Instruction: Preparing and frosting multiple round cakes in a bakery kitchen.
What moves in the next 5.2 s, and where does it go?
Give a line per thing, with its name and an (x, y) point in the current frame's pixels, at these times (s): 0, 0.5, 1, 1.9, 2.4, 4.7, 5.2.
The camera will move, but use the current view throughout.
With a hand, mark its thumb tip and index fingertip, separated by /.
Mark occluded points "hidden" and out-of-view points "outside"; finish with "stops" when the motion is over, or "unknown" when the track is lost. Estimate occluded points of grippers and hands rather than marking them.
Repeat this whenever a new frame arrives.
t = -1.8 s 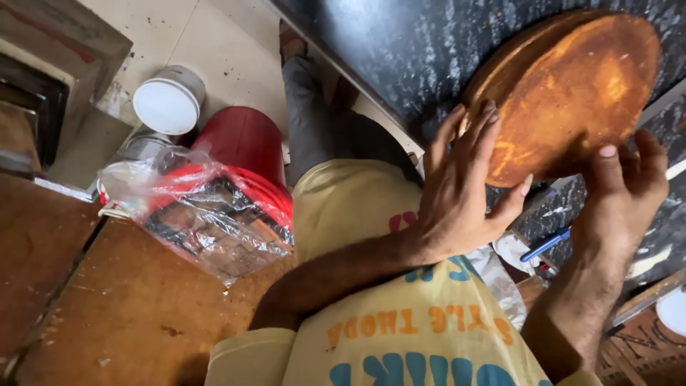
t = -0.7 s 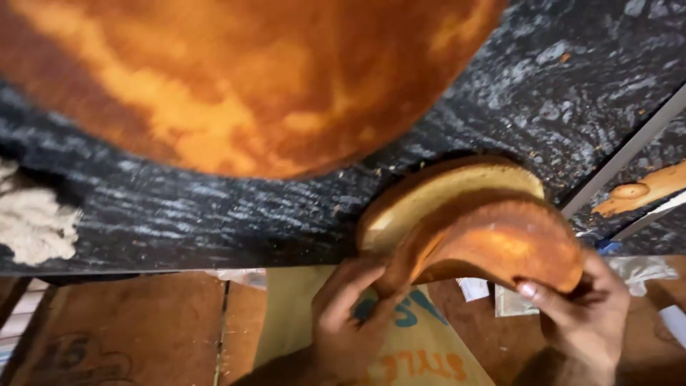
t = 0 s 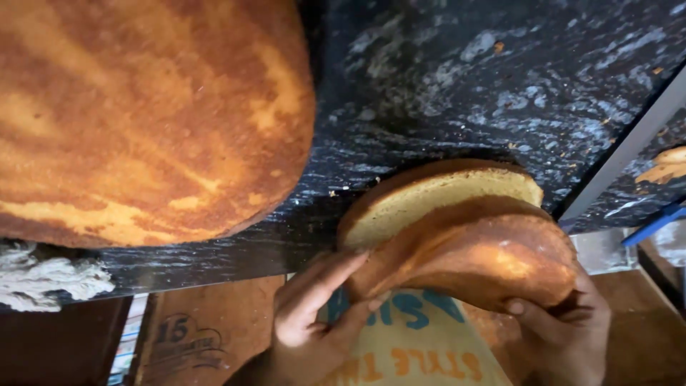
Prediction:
round sponge cake sliced into layers: (459, 238) (477, 214) (474, 213) (481, 300) (450, 262) (383, 225) (389, 282)
left hand: (374, 298)/(361, 254) (429, 260)/(431, 228) (436, 243)/(428, 208) (335, 314)/(333, 249) (397, 313)/(339, 273) (382, 223)/(363, 214) (330, 330)/(267, 316)
right hand: (511, 300)/(534, 259) (503, 264)/(520, 230) (489, 251)/(552, 218) (363, 298)/(399, 256) (580, 226)/(583, 193) outside (565, 318)/(590, 241)

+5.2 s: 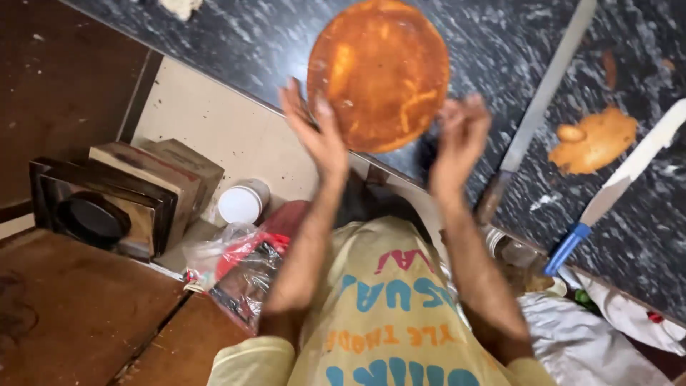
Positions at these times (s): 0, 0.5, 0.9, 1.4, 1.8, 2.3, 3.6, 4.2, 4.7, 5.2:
round sponge cake sliced into layers: (377, 75) (375, 72) (391, 76) (407, 110) (381, 93) hidden (350, 102) (348, 88) (344, 89) outside
crumpled off-white cloth: (180, 6) (180, 6) (180, 6) (180, 6) (180, 6) (180, 6) (180, 6) (180, 6) outside outside
left hand: (322, 102)/(281, 88) (333, 91)/(286, 69) (343, 80)/(305, 46) (381, 57)/(387, 26) (412, 89)/(401, 55) unknown
right hand: (457, 112)/(473, 87) (447, 39)/(484, 7) (449, 63)/(472, 30) (372, 91)/(397, 38) (498, 123)/(506, 110) (485, 150)/(485, 136) (391, 119)/(416, 96) (429, 134)/(431, 124) (347, 111)/(363, 90) (153, 4)/outside

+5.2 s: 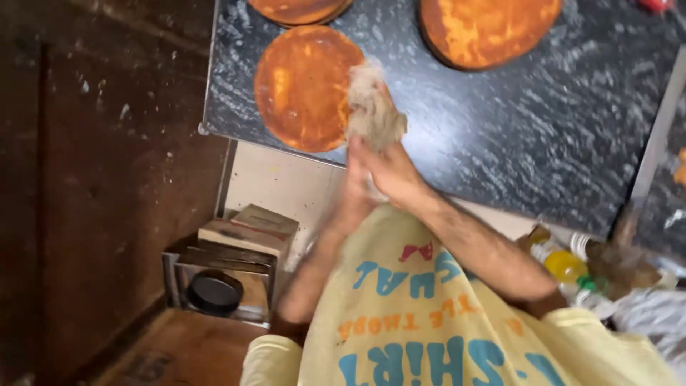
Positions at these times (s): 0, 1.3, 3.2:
round golden mottled sponge cake: (490, 21) (512, 94) (552, 137)
long knife with wooden handle: (656, 145) (607, 198) (602, 198)
left hand: (388, 182)/(353, 139) (539, 75)/(505, 48) (585, 114)/(579, 103)
right hand: (357, 139)/(379, 94) (614, 276)/(639, 250) (610, 257)/(614, 236)

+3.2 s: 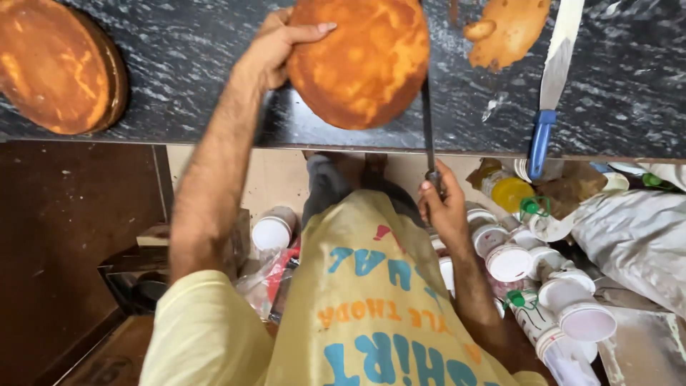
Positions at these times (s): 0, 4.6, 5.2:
round golden mottled sponge cake: (358, 58) hidden (376, 18)
long knife with wooden handle: (428, 118) (377, 98) (463, 55)
right hand: (424, 182)/(432, 159) (388, 129)/(375, 148) (454, 128)/(457, 116)

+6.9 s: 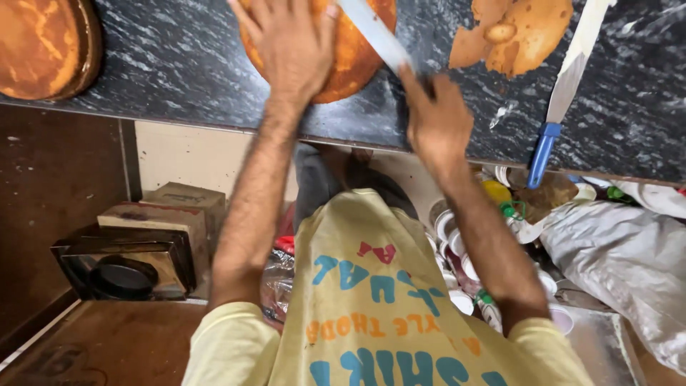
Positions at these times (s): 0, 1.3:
long knife with wooden handle: (386, 45) (461, 114)
left hand: (336, 6)/outside outside
right hand: (416, 96)/(404, 66) (445, 193)/(461, 167)

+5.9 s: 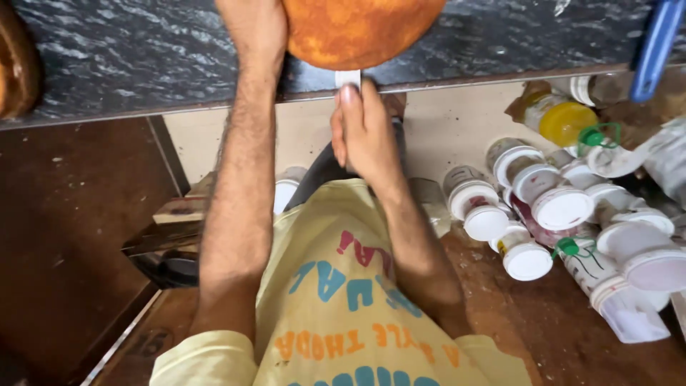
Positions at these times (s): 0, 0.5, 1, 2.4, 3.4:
round golden mottled sponge cake: hidden hidden hidden outside (322, 11)
long knife with wooden handle: (348, 79) (327, 96) (315, 83) outside outside
icing spatula with blue handle: (658, 38) (658, 38) (658, 38) hidden outside
right hand: (349, 94)/(339, 110) (328, 134)/(321, 141) (324, 129)/(320, 144) outside outside

